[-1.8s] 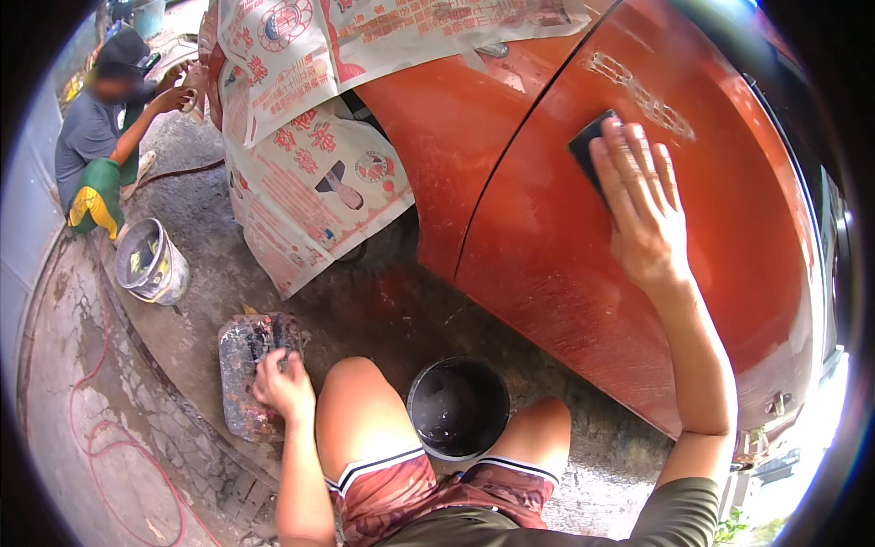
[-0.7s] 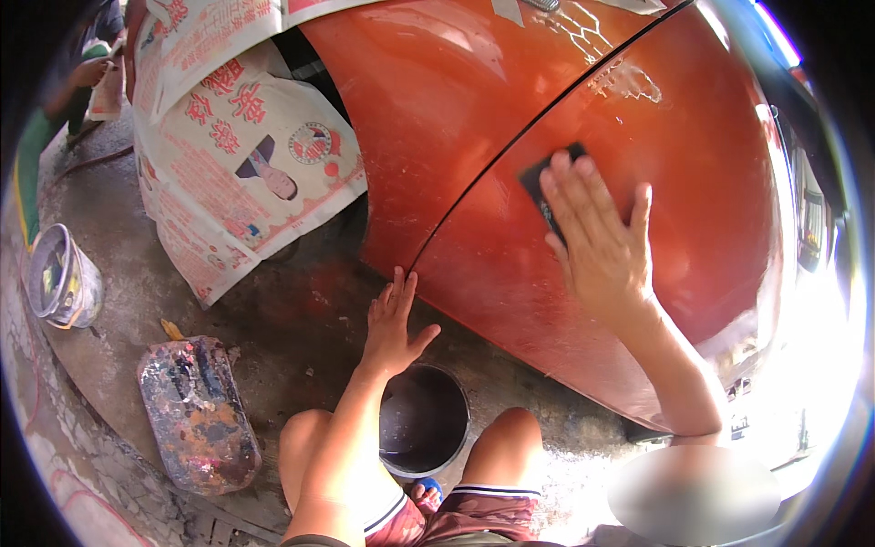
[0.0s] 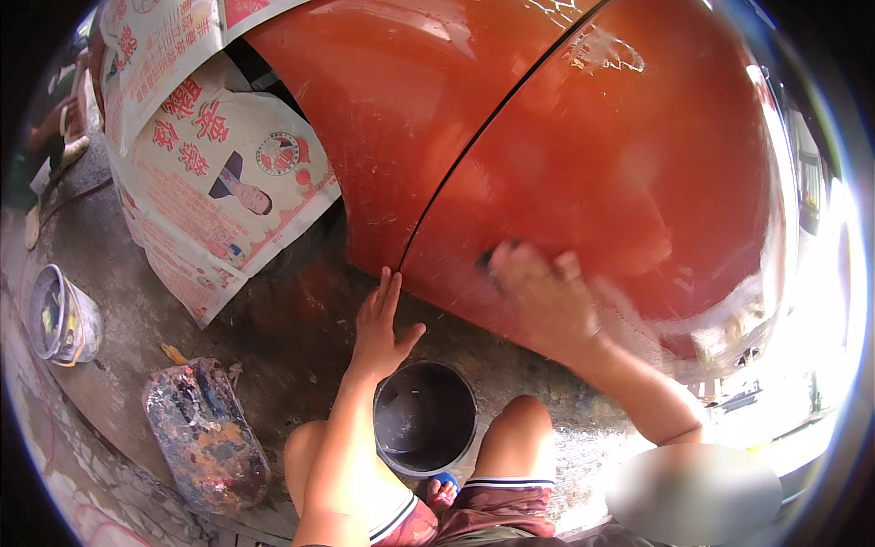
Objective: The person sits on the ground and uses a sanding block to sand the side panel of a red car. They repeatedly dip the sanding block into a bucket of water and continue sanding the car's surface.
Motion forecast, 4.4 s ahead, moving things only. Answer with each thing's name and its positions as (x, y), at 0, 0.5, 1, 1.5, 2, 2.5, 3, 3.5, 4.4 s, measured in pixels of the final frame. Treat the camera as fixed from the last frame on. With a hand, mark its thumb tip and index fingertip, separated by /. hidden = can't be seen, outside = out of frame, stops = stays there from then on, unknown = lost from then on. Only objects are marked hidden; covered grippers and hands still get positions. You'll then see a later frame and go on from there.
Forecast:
black sanding block: (495, 263) (427, 415) (396, 416) (545, 196) (481, 239) (507, 150) (452, 208) (454, 209) (455, 321)
left hand: (418, 328)/(395, 274) (369, 292)/(364, 284) (400, 306)/(390, 302) (383, 301)/(374, 298) (378, 302)/(369, 300) (387, 299)/(378, 297) (391, 296)/(382, 296) (389, 300)/(380, 301) (392, 294)/(371, 280)
right hand: (522, 308)/(511, 264) (425, 397)/(408, 396) (388, 422)/(384, 404) (561, 263)/(556, 201) (503, 278)/(466, 242) (512, 222)/(493, 162) (503, 238)/(468, 189) (502, 256)/(462, 215) (475, 354)/(454, 319)

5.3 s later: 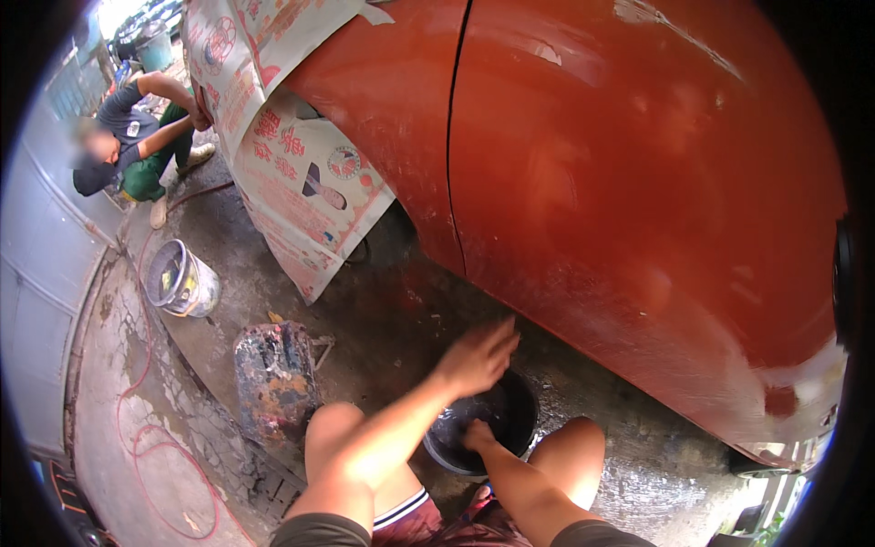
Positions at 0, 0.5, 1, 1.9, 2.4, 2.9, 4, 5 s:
black sanding block: (492, 392) (488, 411) (499, 391) (518, 379) (554, 231) (515, 206) (561, 246) (470, 405)
left hand: (508, 363)/(515, 338) (468, 385)/(459, 408) (490, 380)/(483, 374) (310, 323)/(297, 309) (301, 343)/(282, 325) (301, 346)/(282, 327) unknown
right hand: (463, 437)/(460, 427) (482, 415)/(492, 407) (509, 391)/(510, 390) (503, 376)/(507, 361) (576, 238)/(562, 212) (554, 224)/(539, 196) (578, 253)/(573, 229) (471, 414)/(461, 402)

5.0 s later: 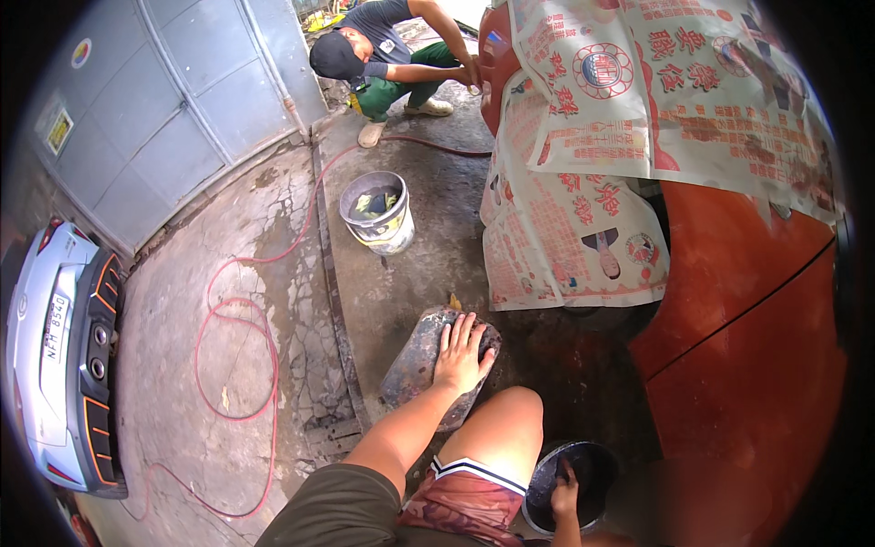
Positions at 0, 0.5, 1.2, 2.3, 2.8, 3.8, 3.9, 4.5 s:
black sanding block: (563, 469) (576, 460) hidden (750, 369) (745, 434) (745, 389) (748, 379) (758, 356)
left hand: (490, 351)/(480, 324) (489, 349)/(479, 325) (490, 347)/(479, 323) (568, 352)/(551, 353) (563, 352)/(548, 353) stops
right hand: (560, 477)/(558, 463) (578, 455)/(570, 452) (547, 483)/(552, 462) (730, 429)/(741, 390) (732, 437)/(741, 396) (726, 427)/(732, 385) (727, 427)/(734, 385) (729, 416)/(738, 373)

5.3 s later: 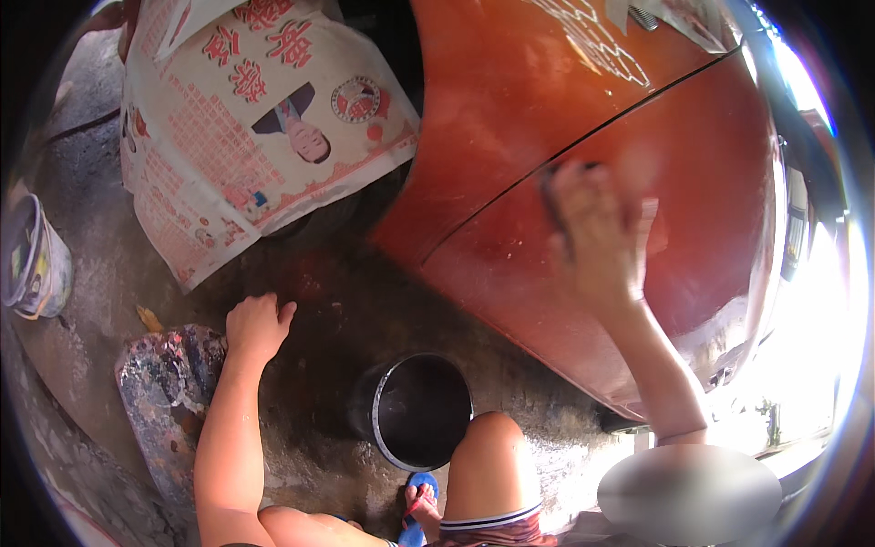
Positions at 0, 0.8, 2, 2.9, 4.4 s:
black sanding block: (561, 196) (516, 219) (444, 443) (347, 352) (554, 217)
left hand: (290, 305)/(272, 313) (291, 306)/(273, 312) (305, 310)/(286, 315) (345, 347)/(340, 349) (316, 324)/(302, 327)
right hand: (515, 274)/(496, 226) (553, 255)/(524, 207) (464, 423)/(457, 418) (354, 354)/(364, 346) (548, 215)/(552, 204)

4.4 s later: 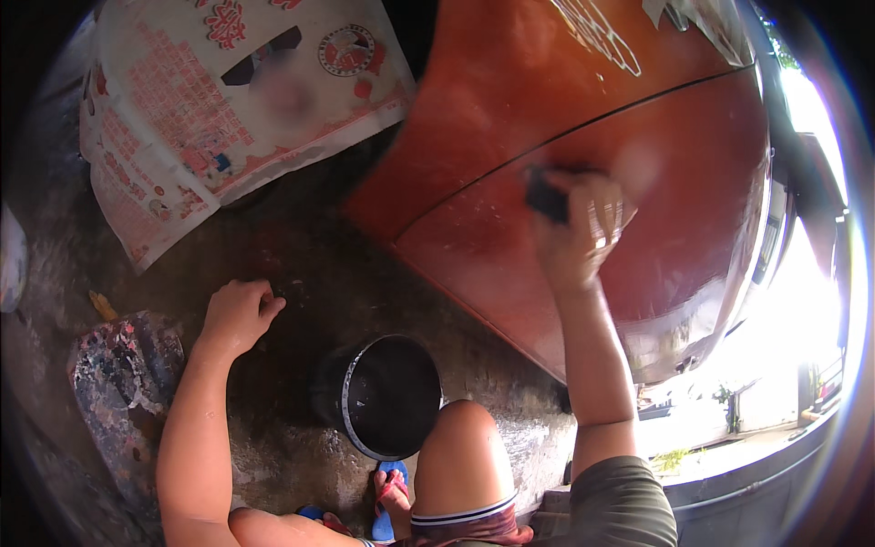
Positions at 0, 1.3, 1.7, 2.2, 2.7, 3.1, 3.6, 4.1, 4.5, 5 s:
black sanding block: (548, 196) (552, 192) (482, 212) (525, 231) (558, 227) (569, 240) (558, 213) (546, 194) (533, 193) (572, 177)
left hand: (280, 303)/(265, 306) (281, 311)/(265, 311) (280, 308)/(264, 309) (277, 305)/(261, 308) (276, 307)/(259, 310) (274, 302)/(257, 305) (268, 304)/(252, 305) stops
right hand: (541, 193)/(549, 182) (541, 191)/(548, 183) (508, 207)/(512, 184) (544, 209)/(546, 199) (549, 219)/(564, 213) (560, 216)/(567, 214) (558, 210)/(561, 205) (561, 215)/(553, 192) (560, 213)/(556, 202) (563, 200)/(564, 192)

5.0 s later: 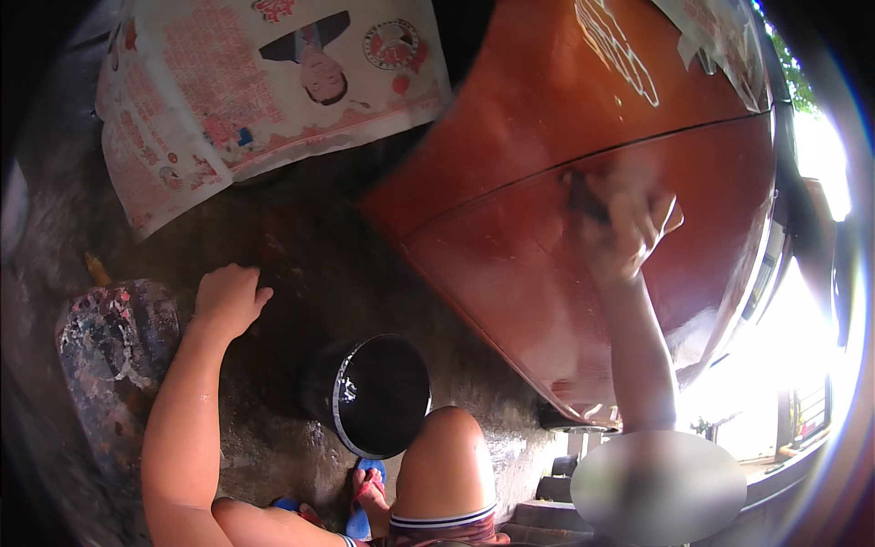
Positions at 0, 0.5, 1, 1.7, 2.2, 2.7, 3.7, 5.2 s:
black sanding block: (585, 197) (585, 198) (524, 212) (535, 214) (584, 213) (566, 251) hidden (427, 361)
left hand: (266, 291)/(248, 290) (267, 292)/(249, 292) (267, 294)/(248, 293) (267, 293)/(249, 293) (269, 293)/(250, 292) (269, 294)/(251, 294) (362, 270)/(387, 224) (430, 326)/(409, 341)
right hand: (574, 219)/(576, 210) (556, 220)/(558, 210) (548, 216)/(557, 195) (546, 208)/(554, 203) (551, 225)/(558, 220) (573, 244)/(579, 245) (326, 401)/(318, 390) (422, 355)/(414, 344)

